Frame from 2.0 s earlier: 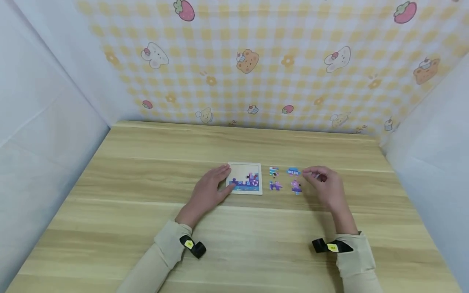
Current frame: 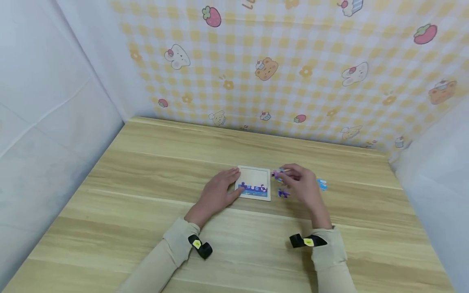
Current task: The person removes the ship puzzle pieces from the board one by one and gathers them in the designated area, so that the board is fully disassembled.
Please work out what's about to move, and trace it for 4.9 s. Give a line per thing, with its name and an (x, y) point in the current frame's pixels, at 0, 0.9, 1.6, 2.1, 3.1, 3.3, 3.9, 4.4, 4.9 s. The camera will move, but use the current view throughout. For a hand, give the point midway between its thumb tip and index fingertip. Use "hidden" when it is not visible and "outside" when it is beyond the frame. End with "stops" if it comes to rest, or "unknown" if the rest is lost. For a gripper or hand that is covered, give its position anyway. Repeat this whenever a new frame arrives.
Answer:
pink and purple puzzle piece: (279, 174) (328, 199) stops
right hand: (278, 173) (330, 199) (327, 201) (328, 201) (249, 179) (244, 183) (241, 190) stops

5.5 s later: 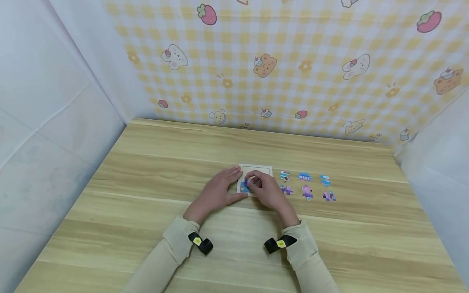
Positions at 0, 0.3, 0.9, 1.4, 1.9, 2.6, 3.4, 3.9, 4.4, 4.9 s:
blue corner puzzle piece with purple ship tip: (246, 186) (246, 186) (272, 188) (291, 211) (287, 207) stops
right hand: (243, 183) (244, 183) (271, 187) (291, 209) (288, 207) (289, 207) (290, 205) (282, 187) (251, 186) (249, 190)

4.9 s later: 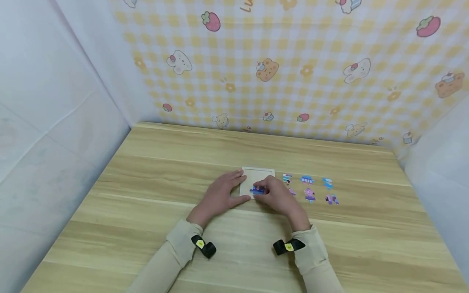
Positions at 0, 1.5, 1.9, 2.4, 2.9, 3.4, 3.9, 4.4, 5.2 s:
puzzle piece with purple ship hull and windows: (257, 190) (258, 189) (261, 182) (303, 184) (314, 214) (314, 213) (313, 212) (313, 214) (316, 216)
right hand: (251, 192) (252, 190) (258, 182) (301, 187) (319, 214) (316, 213) (317, 212) (317, 211) (295, 188)

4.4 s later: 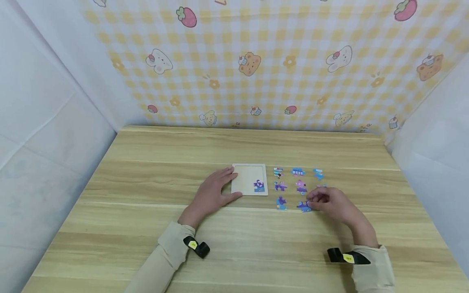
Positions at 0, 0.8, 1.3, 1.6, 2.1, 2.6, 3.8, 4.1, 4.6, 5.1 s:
corner puzzle piece with life ring: (259, 186) (259, 186) (258, 187) (258, 186) (259, 186) (259, 186) (336, 208) stops
right hand: (308, 203) (284, 182) (254, 185) (254, 187) (255, 188) (256, 188) (336, 207) stops

